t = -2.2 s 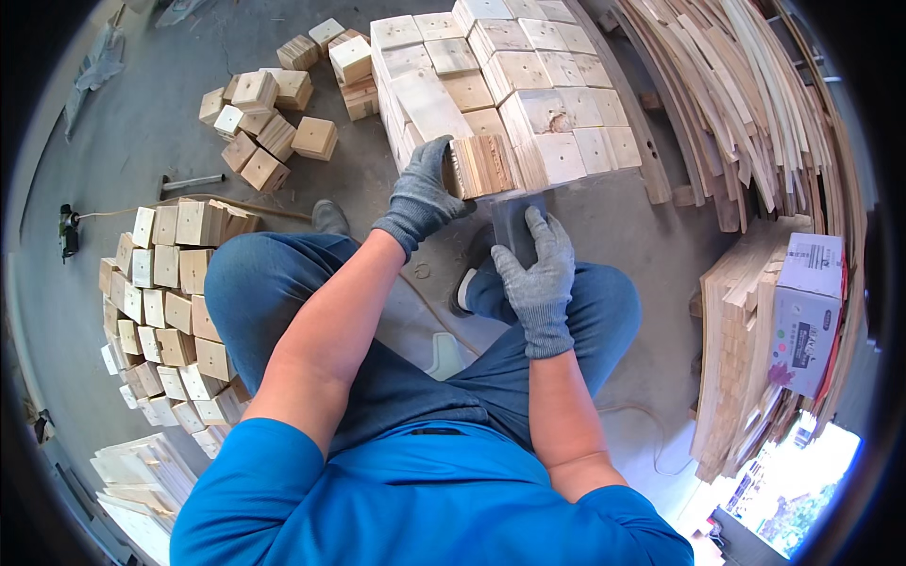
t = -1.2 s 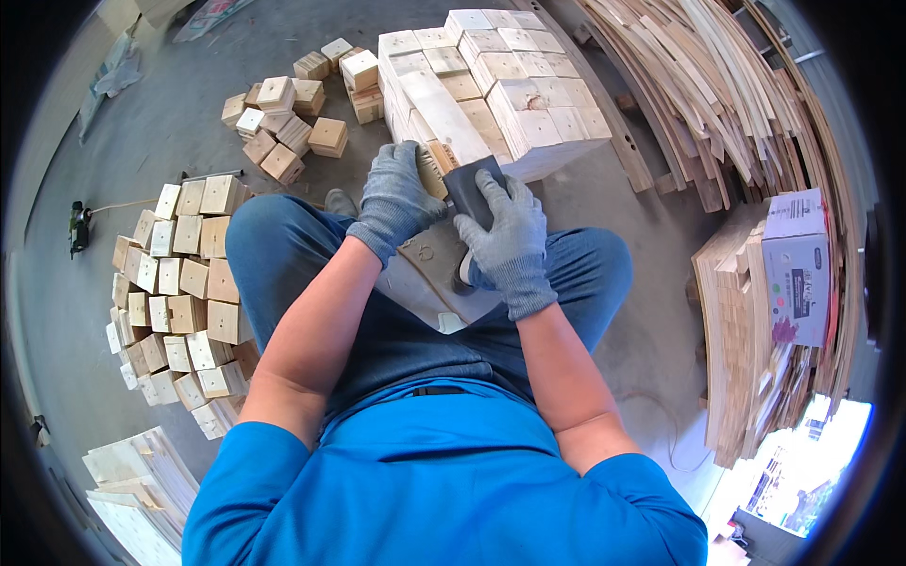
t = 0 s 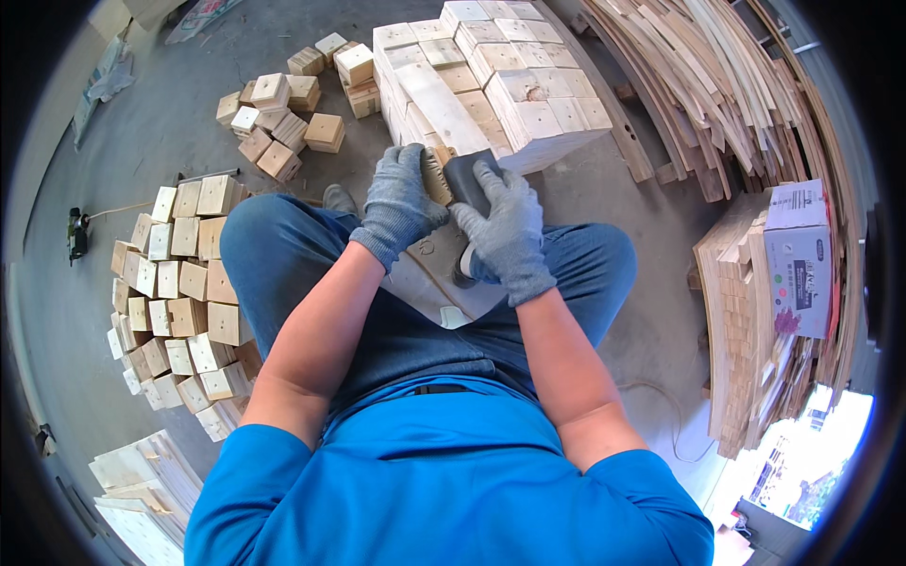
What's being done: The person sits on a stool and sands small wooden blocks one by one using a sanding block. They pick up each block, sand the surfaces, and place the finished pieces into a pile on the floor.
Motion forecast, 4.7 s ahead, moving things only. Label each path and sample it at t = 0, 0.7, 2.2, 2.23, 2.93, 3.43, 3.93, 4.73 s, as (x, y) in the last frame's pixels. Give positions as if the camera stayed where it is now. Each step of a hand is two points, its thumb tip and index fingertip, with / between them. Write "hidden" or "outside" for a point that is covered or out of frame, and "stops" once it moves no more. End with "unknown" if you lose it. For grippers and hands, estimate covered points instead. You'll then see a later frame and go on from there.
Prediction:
dark sanding block: (474, 185) (493, 190) (483, 179) (480, 179) (502, 167) (500, 174) (497, 183) (513, 190)
layered wooden block: (439, 174) (433, 165) (414, 145) (417, 145) (139, 330) (323, 432) (312, 436) (314, 435)
left hand: (444, 210)/(417, 150) (426, 202)/(400, 145) (425, 155)/(393, 149) (424, 154)/(393, 148) (150, 337)/(141, 322) (326, 427)/(318, 433) (311, 429)/(312, 439) (310, 426)/(313, 436)
right hand: (459, 211)/(482, 167) (477, 210)/(505, 171) (485, 154)/(480, 155) (484, 153)/(478, 154) (497, 145)/(495, 149) (493, 152)/(494, 152) (489, 163)/(489, 162) (499, 169)/(503, 168)

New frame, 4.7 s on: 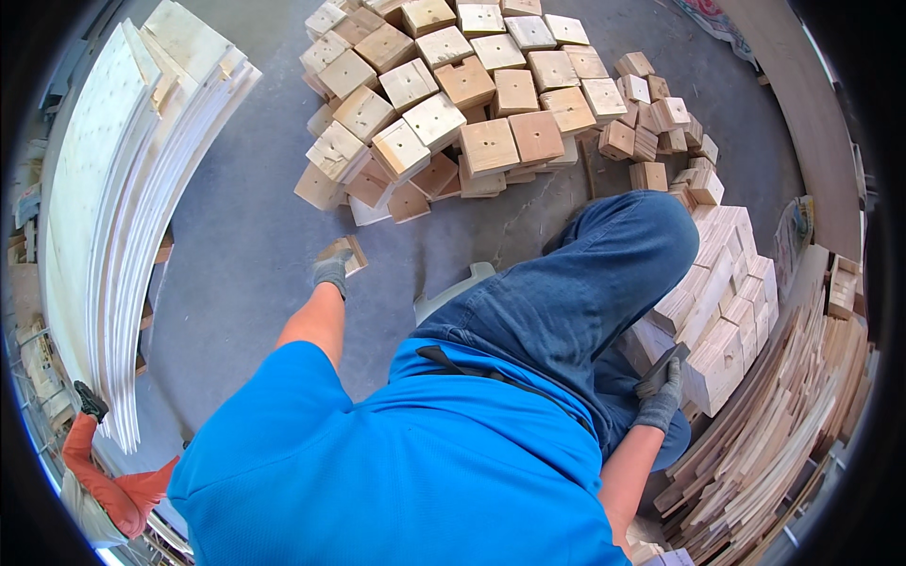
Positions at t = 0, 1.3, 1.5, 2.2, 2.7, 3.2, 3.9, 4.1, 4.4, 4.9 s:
dark sanding block: (661, 371) (679, 385) (681, 395) (680, 388) (693, 383) (719, 381) (719, 387) (722, 384) (718, 392) (715, 398)
layered wooden block: (345, 258) (287, 169) (295, 162) (301, 162) (316, 159) hidden hidden hidden hidden hidden
left hand: (351, 248)/(335, 252) (289, 157)/(262, 173) (297, 154)/(269, 168) (303, 155)/(302, 173) (294, 156)/(288, 170) (278, 129)/(264, 129) (568, 44)/(563, 23) (660, 112)/(658, 79) (665, 177)/(681, 139) (636, 187)/(650, 151)
right hand: (676, 357)/(672, 355) (695, 372)/(692, 371) (698, 380)/(697, 377) (698, 380)/(695, 377) (708, 367)/(708, 361) (730, 373)/(730, 368) (732, 390)/(728, 380) (732, 392)/(727, 380) (731, 399)/(725, 387) (732, 407)/(710, 398)

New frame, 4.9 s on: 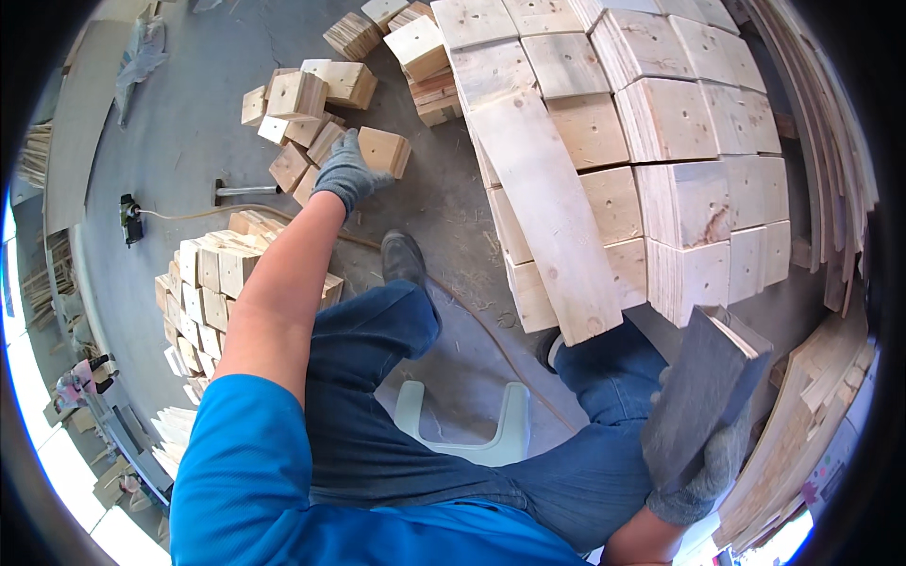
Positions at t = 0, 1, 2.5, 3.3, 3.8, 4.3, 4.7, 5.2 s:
dark sanding block: (704, 393) (693, 398) (669, 410) (669, 370) (676, 380) (677, 386) (686, 387) (680, 366)
layered wooden block: (382, 153) (400, 164) (353, 182) (565, 256) (577, 265) (579, 242) (594, 254) (586, 234)
left hand: (387, 178)/(351, 129) (400, 177)/(373, 144) (359, 217)/(307, 136) (532, 276)/(527, 162) (557, 269)/(571, 183) (574, 236)/(582, 188) (604, 274)/(579, 146) (569, 299)/(517, 192)
right hand: (727, 438)/(720, 352) (709, 434)/(716, 364) (665, 431)/(712, 346) (666, 385)/(704, 317) (674, 398)/(709, 325) (673, 404)/(714, 329) (683, 404)/(722, 330) (665, 379)/(719, 321)

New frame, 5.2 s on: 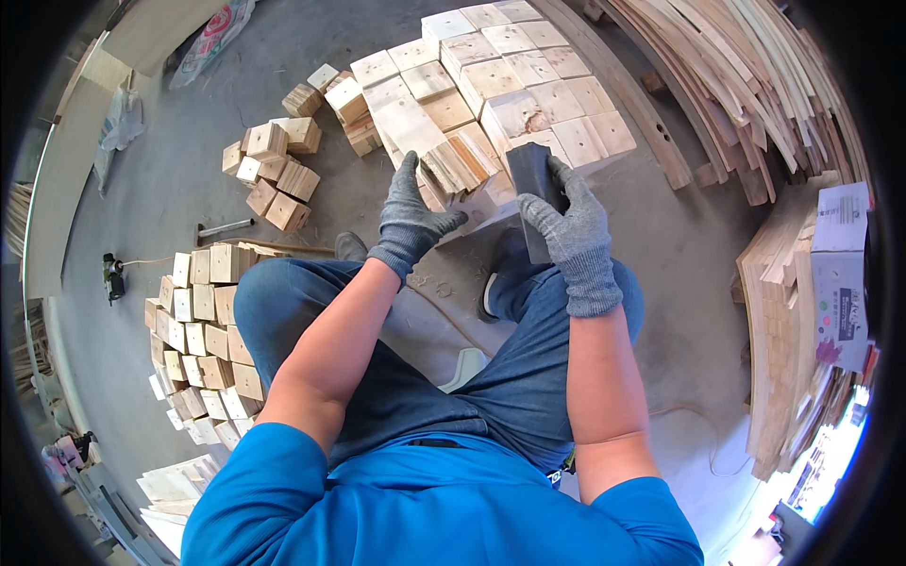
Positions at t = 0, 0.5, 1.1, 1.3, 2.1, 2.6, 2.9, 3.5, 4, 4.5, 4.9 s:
dark sanding block: (537, 198) (543, 200) (501, 177) (485, 128) (477, 130) (500, 197) (469, 116) (469, 163) (480, 190) (441, 128) (495, 206)
left hand: (462, 215)/(409, 152) (464, 199)/(434, 155) (466, 201)/(437, 162) (467, 197)/(441, 161) (467, 196)/(441, 160) (466, 204)/(440, 162) (474, 198)/(448, 161) (468, 199)/(443, 164) (467, 199)/(442, 163) (478, 199)/(446, 158) (469, 199)/(444, 164)
right hand: (522, 201)/(552, 163) (523, 206)/(558, 167) (488, 196)/(497, 150) (473, 147)/(483, 105) (465, 147)/(473, 109) (487, 215)/(497, 169) (460, 130)/(468, 93) (455, 181)/(462, 139) (467, 209)/(475, 164) (432, 148)/(439, 109) (481, 229)/(491, 182)

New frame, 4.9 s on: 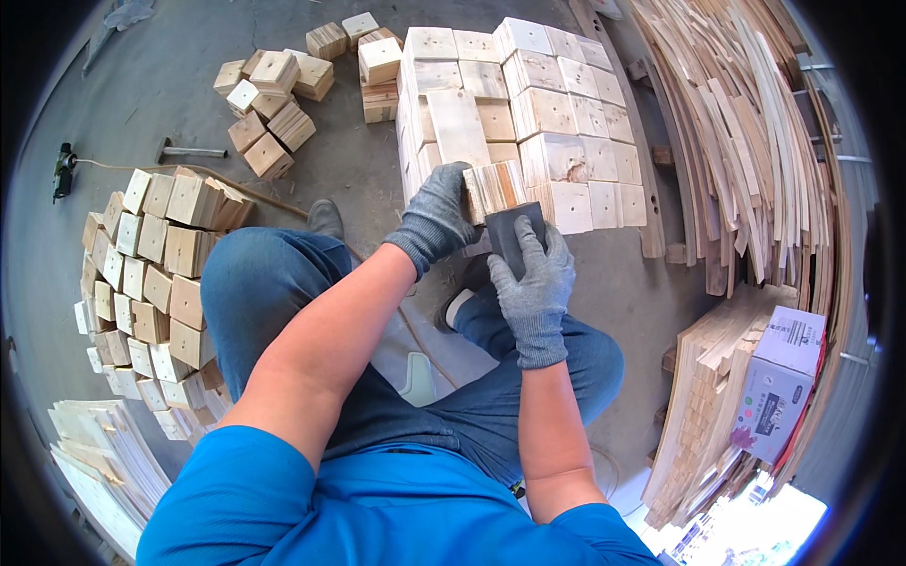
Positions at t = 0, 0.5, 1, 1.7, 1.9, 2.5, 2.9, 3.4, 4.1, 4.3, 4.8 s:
dark sanding block: (518, 242) (520, 159) (530, 182) (534, 223) (507, 156) (513, 222) (504, 211) (519, 173) (585, 245) (582, 229) (575, 221)
left hand: (485, 220)/(473, 175) (482, 217)/(475, 176) (478, 217)/(470, 171) (483, 220)/(474, 171) (485, 219)/(471, 169) (483, 218)/(470, 169) (483, 218)/(472, 176) (482, 218)/(468, 170) (485, 223)/(471, 166) (476, 224)/(458, 148) (473, 212)/(487, 149)
right hand: (495, 259)/(524, 218) (502, 173)/(527, 138) (512, 192)/(538, 156) (512, 233)/(540, 196) (489, 175)/(514, 136) (493, 239)/(517, 198) (483, 230)/(510, 187) (497, 184)/(523, 150) (568, 251)/(597, 219) (566, 236)/(596, 210) (558, 232)/(590, 203)

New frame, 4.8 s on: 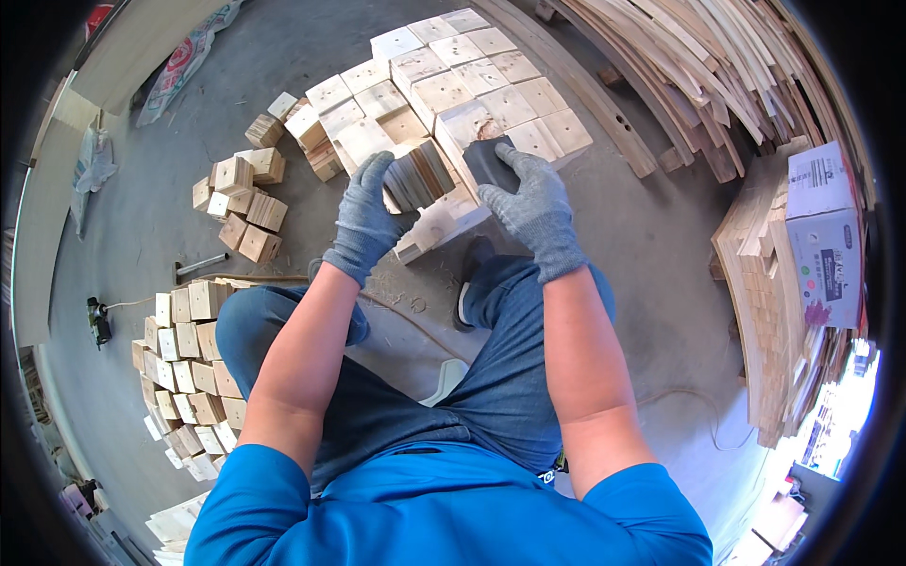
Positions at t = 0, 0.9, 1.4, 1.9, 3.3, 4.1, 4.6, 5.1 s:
dark sanding block: (495, 173) (487, 190) (420, 206) (425, 215) (423, 156) (433, 145) (458, 197) (470, 183)
layered wooden block: (415, 175) (414, 190) (409, 190) (417, 188) (423, 193) stops
left hand: (410, 213)/(388, 156) (418, 238)/(363, 175) (435, 223)/(394, 175) (437, 220)/(397, 177) (435, 218)/(396, 176) stops
right hand: (483, 191)/(503, 150) (479, 211)/(495, 167) (413, 231)/(414, 184) (418, 239)/(419, 192) (411, 174)/(418, 133) (418, 166)/(429, 124) (443, 212)/(452, 167) (454, 178)/(466, 152)

